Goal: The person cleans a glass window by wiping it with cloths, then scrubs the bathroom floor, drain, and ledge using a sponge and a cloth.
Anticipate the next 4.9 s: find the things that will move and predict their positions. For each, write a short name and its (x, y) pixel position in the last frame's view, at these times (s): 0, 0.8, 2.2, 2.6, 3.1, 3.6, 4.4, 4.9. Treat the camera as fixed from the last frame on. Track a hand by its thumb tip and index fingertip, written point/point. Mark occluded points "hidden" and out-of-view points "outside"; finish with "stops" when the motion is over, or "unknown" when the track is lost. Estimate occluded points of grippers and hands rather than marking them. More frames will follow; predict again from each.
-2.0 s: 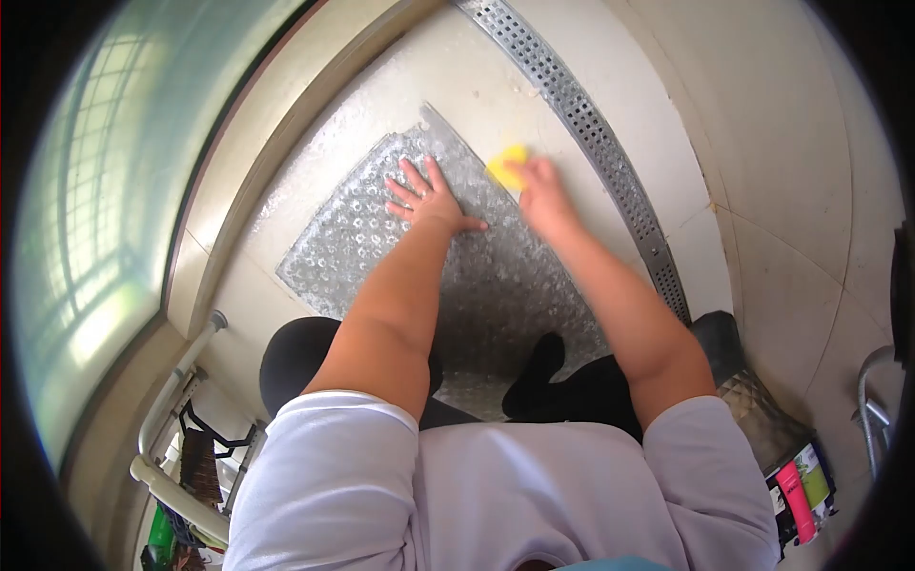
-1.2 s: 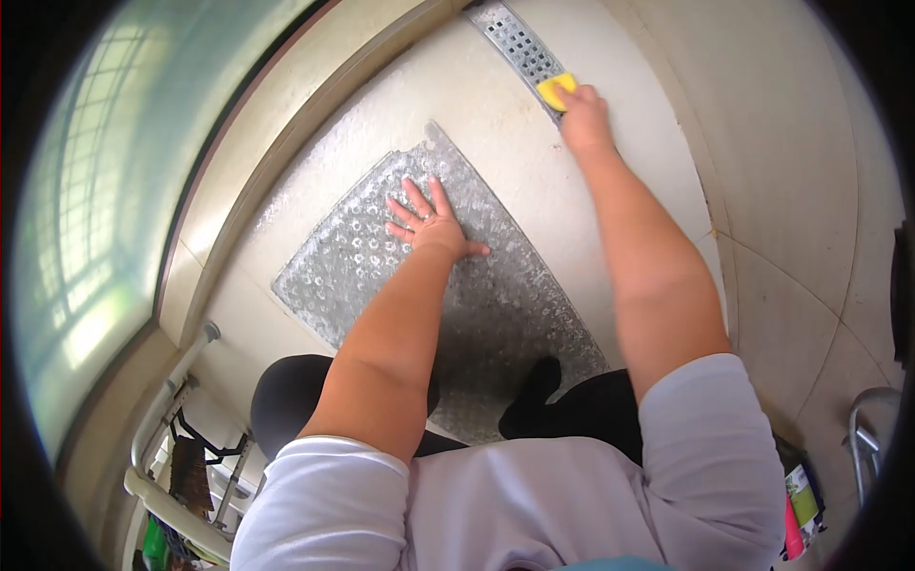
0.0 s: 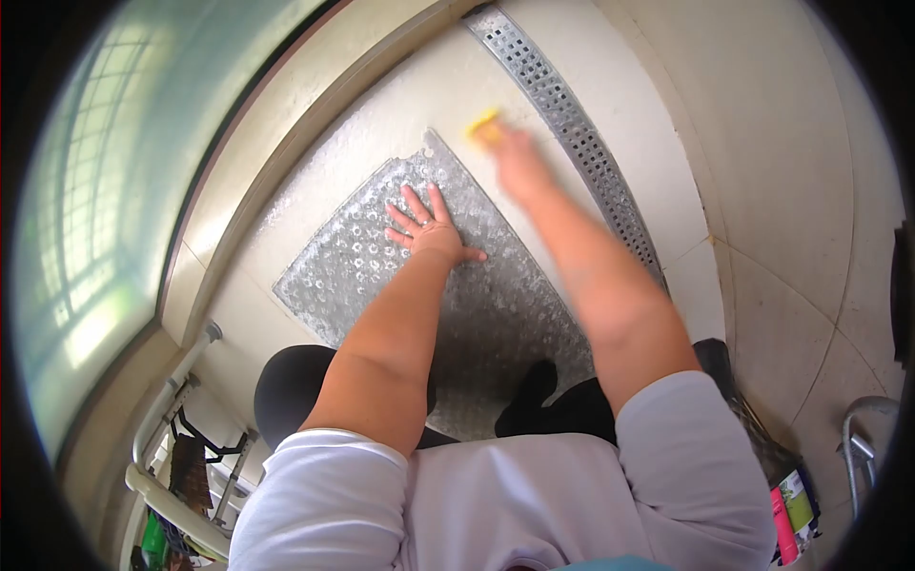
yellow and green sponge: (485, 128) (635, 242) (487, 241) (515, 228) (578, 233) (494, 216) (499, 228) (470, 260)
dark gray cloth: hidden hidden (162, 520) (119, 369) (211, 218) (356, 65) (239, 283) (298, 193)
right hand: (507, 151)/(489, 128) (626, 246)/(623, 237) (499, 250)/(476, 223) (524, 237)/(514, 203) (584, 244)/(583, 215) (505, 223)/(497, 191) (509, 237)/(498, 208) (482, 269)/(467, 240)

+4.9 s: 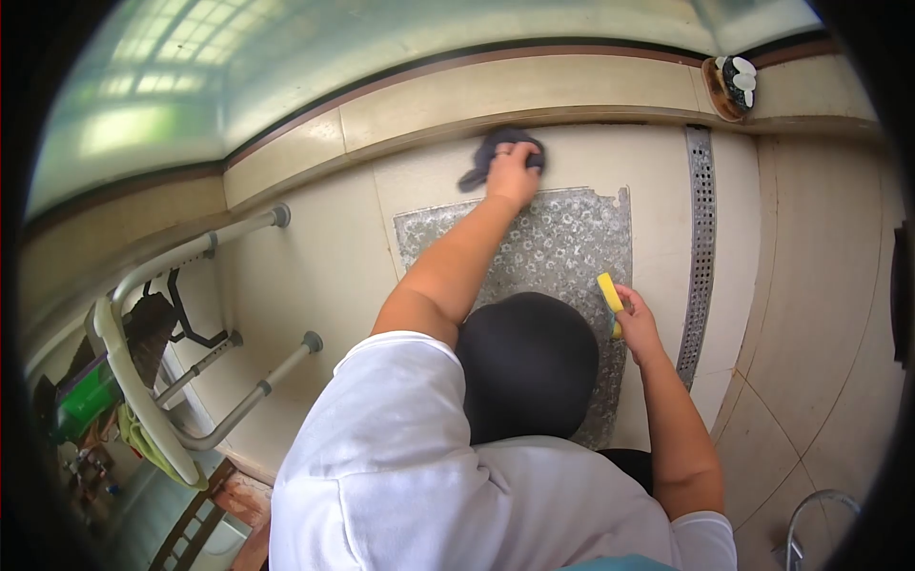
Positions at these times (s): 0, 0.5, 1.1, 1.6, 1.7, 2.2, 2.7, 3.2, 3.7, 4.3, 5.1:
yellow and green sponge: (610, 304) (632, 295) (633, 301) (700, 240) (731, 231) (683, 179) (732, 132) (706, 127) (569, 132) (680, 128) (671, 127)
dark gray cloth: (505, 156) (533, 162) (536, 163) (530, 178) stops
left hand: (534, 167)/(532, 150) (481, 133)/(461, 133) (516, 155)/(499, 129) (499, 208)/(519, 188) (498, 204)/(519, 187) (509, 186)/(524, 176) (563, 186)/(555, 160) (564, 135)/(556, 94) (499, 121)/(510, 96) stops
right hand: (617, 316)/(615, 288) (639, 306)/(638, 279) (637, 313)/(638, 286) (711, 253)/(723, 230) (741, 243)/(754, 225) (687, 181)/(693, 167) (727, 129)/(728, 133) (692, 124)/(712, 122) (606, 128)/(619, 126) (676, 127)/(669, 122) (665, 127)/(657, 121)

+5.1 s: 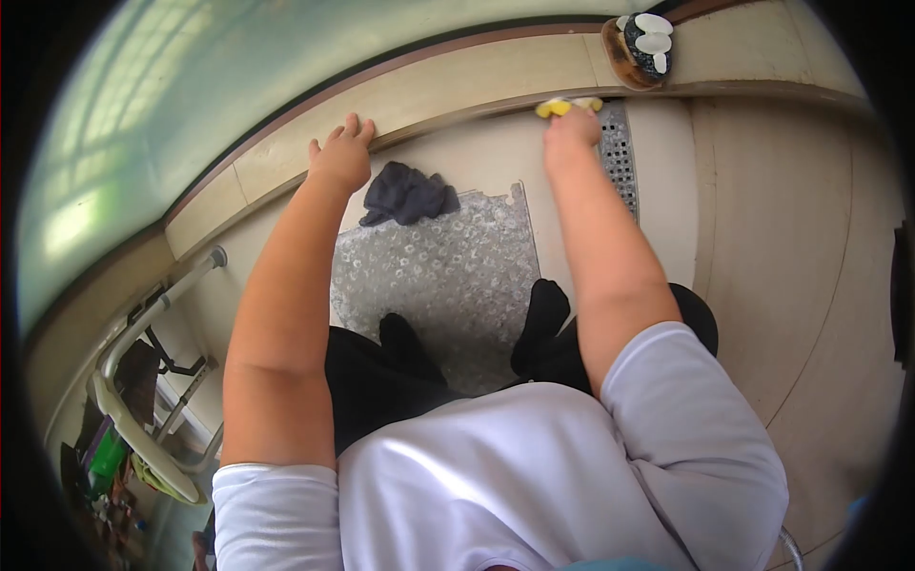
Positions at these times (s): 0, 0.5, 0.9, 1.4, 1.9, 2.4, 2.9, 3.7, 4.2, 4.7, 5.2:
yellow and green sponge: (569, 107) (659, 103) (681, 108) (657, 102) (725, 99) (711, 99) (693, 99) (734, 97) (755, 101) (689, 102) (638, 102)
left hand: (351, 157)/(367, 124) (347, 157)/(369, 123) (346, 159)/(369, 121) (348, 161)/(371, 119) (350, 162)/(372, 118) (350, 159)/(372, 117) (352, 157)/(373, 115) (435, 132)/(456, 98) (434, 135)/(456, 102) unknown
right hand: (560, 109)/(551, 103) (652, 101)/(646, 94) (677, 102)/(680, 94) (647, 98)/(657, 94) (715, 101)/(728, 99) (700, 96)/(710, 96) (695, 98)/(706, 97) (723, 95)/(736, 96) (728, 100)/(745, 104) (685, 100)/(695, 99) (625, 102)/(633, 99)

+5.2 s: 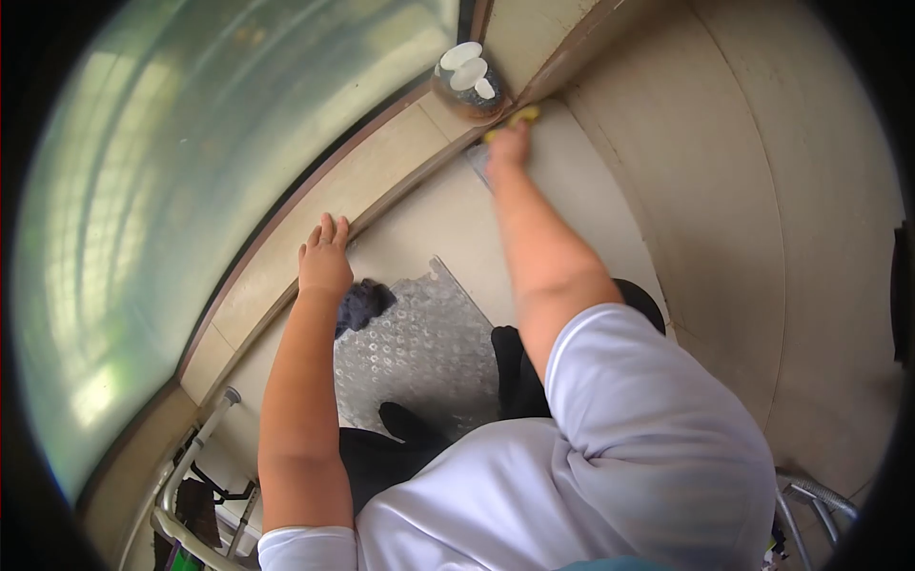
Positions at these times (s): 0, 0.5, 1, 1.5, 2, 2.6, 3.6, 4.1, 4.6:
yellow and green sponge: (513, 123) (506, 117) (570, 78) (357, 234) (330, 262) (298, 293) (265, 329) (271, 326) (315, 277)
right hand: (500, 131)/(509, 122) (512, 114)/(522, 108) (544, 96)/(562, 87) (357, 233)/(362, 221) (339, 260)/(338, 250) (308, 269)/(284, 262) (293, 268)/(273, 257) (300, 260)/(266, 252) (299, 260)/(265, 252)

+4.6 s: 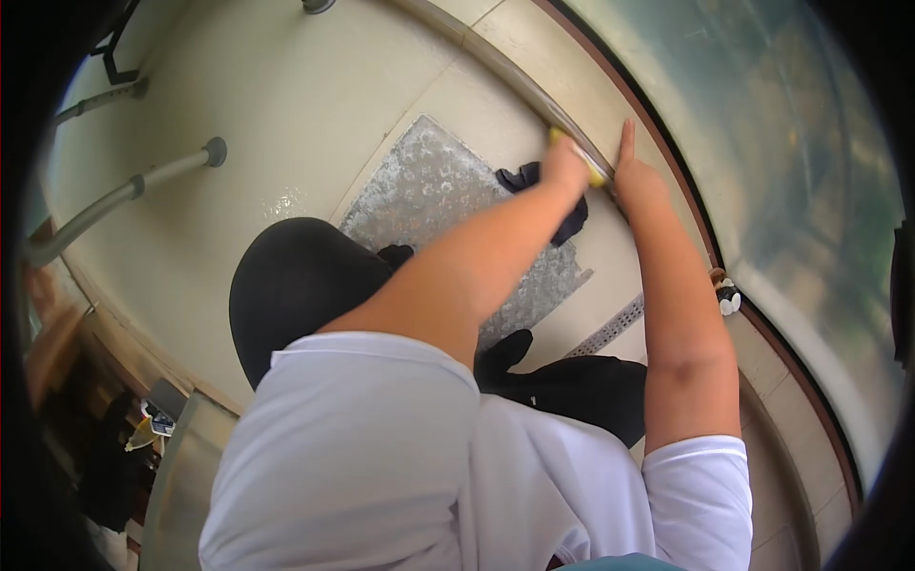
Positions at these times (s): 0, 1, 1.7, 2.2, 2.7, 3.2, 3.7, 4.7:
yellow and green sponge: (578, 157) (550, 132) (601, 185) (584, 168) (473, 63) (392, 3) (391, 5) outside
left hand: (550, 129)/(545, 123) (551, 133)/(552, 131) (597, 177)/(593, 170) (575, 154)/(576, 153) (467, 42)/(458, 34) (408, 9)/(406, 8) outside outside
right hand: (630, 172)/(635, 124) (630, 185)/(632, 126) (643, 198)/(646, 146) (666, 220)/(681, 201) (561, 114)/(561, 59) unknown

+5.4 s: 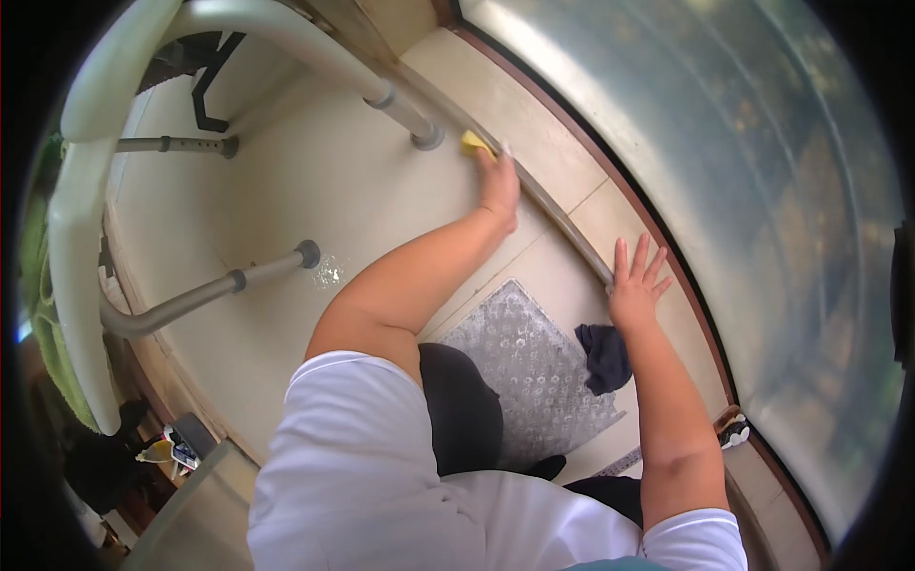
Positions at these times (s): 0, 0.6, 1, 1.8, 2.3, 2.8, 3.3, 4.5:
yellow and green sponge: (478, 144) (496, 163) (523, 191) (491, 156) (541, 209) (536, 204) (515, 177) (582, 259)
left hand: (487, 129)/(466, 128) (499, 166)/(490, 144) (533, 194)/(522, 176) (498, 167)/(499, 160) (526, 192)/(522, 184) (545, 207)/(539, 192) (530, 191)/(523, 182) (571, 250)/(579, 253)
right hand: (623, 286)/(621, 241) (623, 295)/(620, 243) (643, 341)/(656, 300) (640, 334)/(655, 293) (650, 328)/(655, 289) (652, 324)/(655, 288) stops

